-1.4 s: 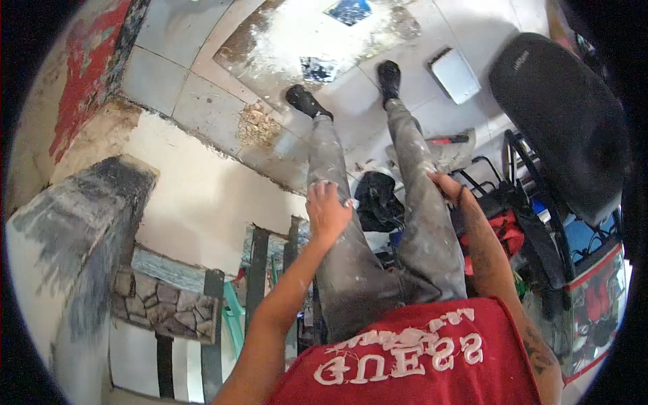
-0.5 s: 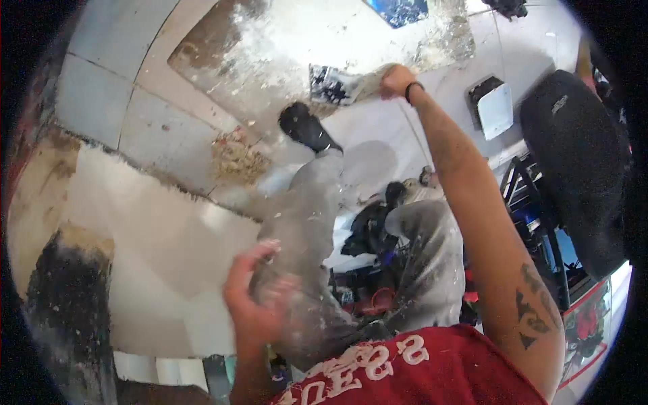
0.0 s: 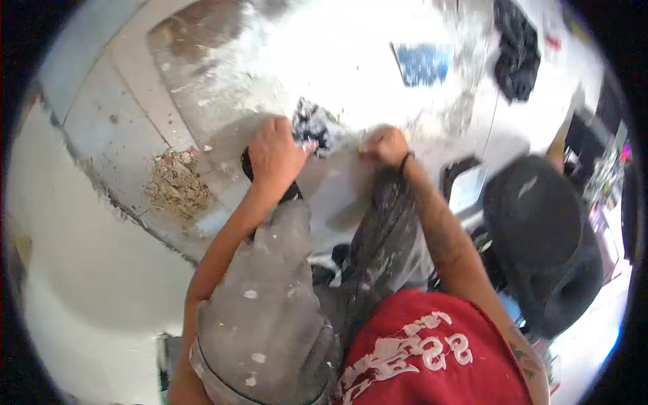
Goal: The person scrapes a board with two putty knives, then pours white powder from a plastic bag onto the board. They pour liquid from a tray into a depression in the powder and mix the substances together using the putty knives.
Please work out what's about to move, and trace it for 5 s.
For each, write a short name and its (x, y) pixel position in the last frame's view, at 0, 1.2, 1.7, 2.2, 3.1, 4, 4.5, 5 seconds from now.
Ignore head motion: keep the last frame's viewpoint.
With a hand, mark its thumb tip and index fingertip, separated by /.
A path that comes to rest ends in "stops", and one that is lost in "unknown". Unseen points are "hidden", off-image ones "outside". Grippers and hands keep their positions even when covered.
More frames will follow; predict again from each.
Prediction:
plaster-smeared metal putty knife: (318, 127) (326, 156) (324, 159) (319, 153) (321, 107) (337, 85) (354, 73) (350, 61)
blue metal putty knife: (422, 64) (425, 57) (410, 47) (381, 57) (445, 136) (393, 96) (391, 104) (436, 116)
left hand: (310, 145)/(286, 127) (316, 163)/(325, 147) (320, 164)/(325, 158) (306, 163)/(314, 155) (304, 128)/(307, 107) (332, 92)/(329, 84) (353, 111)/(342, 93) (359, 65)/(344, 52)
right hand: (362, 150)/(368, 150) (434, 69)/(449, 68) (433, 64)/(425, 41) (412, 73)/(392, 51) (449, 151)/(466, 153) (403, 118)/(401, 100) (414, 110)/(412, 108) (443, 114)/(458, 112)

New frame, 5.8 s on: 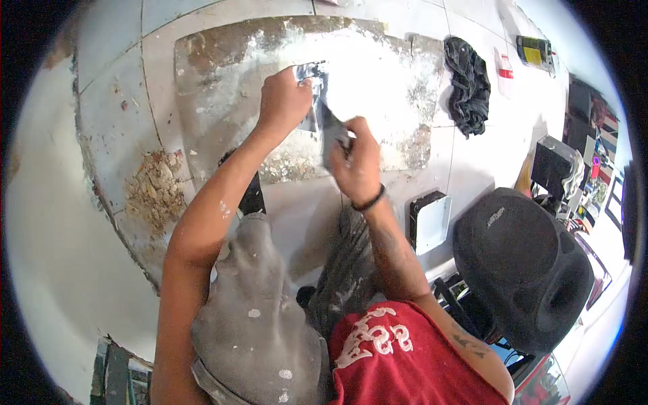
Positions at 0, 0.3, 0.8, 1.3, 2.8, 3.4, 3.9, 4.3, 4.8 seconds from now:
plaster-smeared metal putty knife: (313, 93) (310, 109) (187, 138) (151, 227) (191, 126) (207, 126) (276, 189) stops
blue metal putty knife: (334, 134) (327, 146) (292, 132) (165, 208) (225, 137) (277, 119) (377, 64) (375, 70) (362, 57)
left hand: (309, 78)/(303, 75) (308, 94)/(308, 96) (183, 151)/(176, 144) (147, 239)/(147, 238) (184, 109)/(182, 111) (196, 115)/(192, 117) (269, 175)/(267, 175) stops
right hand: (344, 142)/(345, 129) (349, 170)/(334, 151) (324, 150)/(293, 129) (190, 203)/(162, 204) (253, 139)/(242, 142) (293, 139)/(284, 118) (376, 70)/(380, 63) (378, 79)/(373, 65) (364, 64)/(364, 57)

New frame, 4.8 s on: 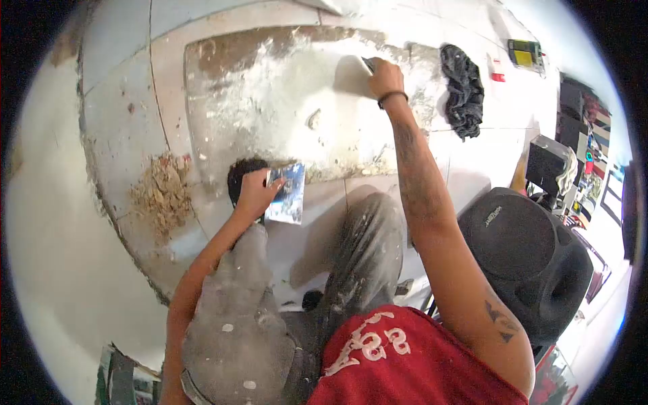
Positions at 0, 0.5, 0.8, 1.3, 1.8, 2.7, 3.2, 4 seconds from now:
plaster-smeared metal putty knife: (286, 192) (283, 193) (285, 195) (287, 196) (289, 194) (290, 194) (290, 193) (232, 127)
blue metal putty knife: (366, 66) (326, 60) (298, 100) (328, 96) (380, 107) (329, 106) (340, 102) (395, 125)
left hand: (283, 180)/(277, 179) (283, 183)/(275, 181) (284, 183)/(277, 180) (285, 180)/(278, 179) (284, 182)/(280, 178) (283, 184)/(280, 177) (285, 184)/(281, 179) outside
right hand: (368, 72)/(367, 66) (327, 64)/(330, 62) (320, 112)/(298, 101) (357, 105)/(337, 94) (385, 115)/(380, 98) (330, 118)/(333, 110) (345, 112)/(345, 104) (415, 88)/(427, 63)

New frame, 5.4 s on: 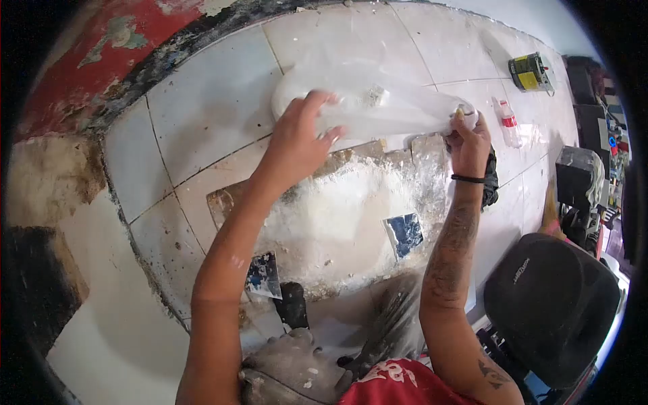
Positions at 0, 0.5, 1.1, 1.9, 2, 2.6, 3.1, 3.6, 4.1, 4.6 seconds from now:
plastic bag of white powder: (354, 101) (311, 99) (339, 97) (331, 96) (334, 96) (352, 103) (326, 97) (326, 107) (324, 106) (331, 98)
left hand: (333, 120)/(333, 97) (320, 145)/(316, 121) (312, 99)/(278, 71) (254, 103)/(250, 86) (263, 119)/(261, 95) (301, 93)/(293, 92) (229, 71)/(235, 66) (263, 110)/(257, 107) (257, 93)/(260, 92) (272, 88)/(271, 82)
right hand: (456, 110)/(459, 105) (340, 94)/(343, 78) (382, 99)/(392, 92) (417, 65)/(410, 61) (414, 64)/(407, 62) (401, 95)/(414, 89) (415, 79)/(406, 81) (391, 97)/(396, 97) (395, 87)/(390, 88) (411, 74)/(397, 73)

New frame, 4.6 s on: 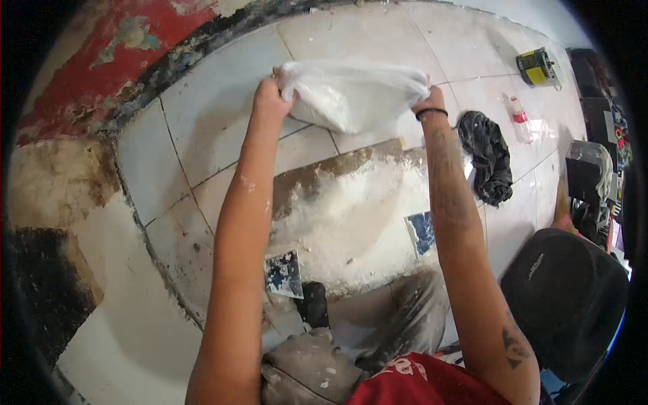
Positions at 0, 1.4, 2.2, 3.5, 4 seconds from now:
plastic bag of white powder: (349, 97) (344, 110) stops
left hand: (293, 87)/(291, 82) (338, 76)/(322, 71) (321, 72)/(333, 67) (343, 124)/(357, 117) (358, 229)/(362, 224)
right hand: (427, 73)/(413, 72) (362, 69)/(373, 67) (372, 70)/(364, 65) (409, 132)/(396, 120) (392, 235)/(390, 226)

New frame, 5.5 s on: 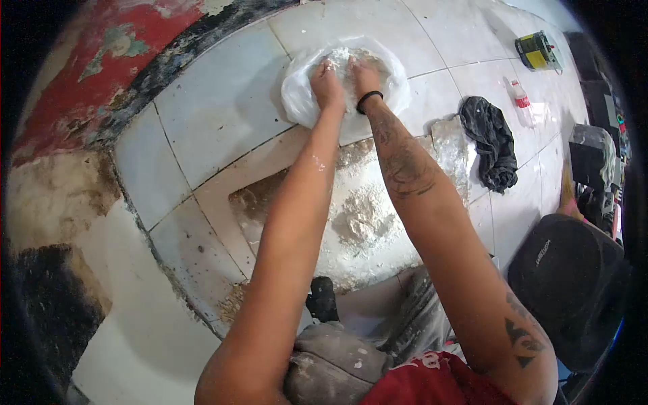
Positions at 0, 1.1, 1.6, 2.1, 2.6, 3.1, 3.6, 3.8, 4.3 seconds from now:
left hand: (330, 64)/(329, 59) (373, 218)/(376, 214) (368, 238)/(359, 220) (382, 254)/(384, 227) (366, 257)/(369, 251) (371, 258)/(373, 253) (371, 253)/(369, 252) (371, 241)/(368, 241) (369, 242)/(367, 241)
right hand: (349, 62)/(349, 61) (395, 217)/(394, 210) (395, 235)/(385, 224) (411, 231)/(413, 226) (396, 239)/(386, 231) (396, 234)/(388, 224) (399, 241)/(389, 234) (394, 235)/(384, 228) (392, 237)/(384, 228)

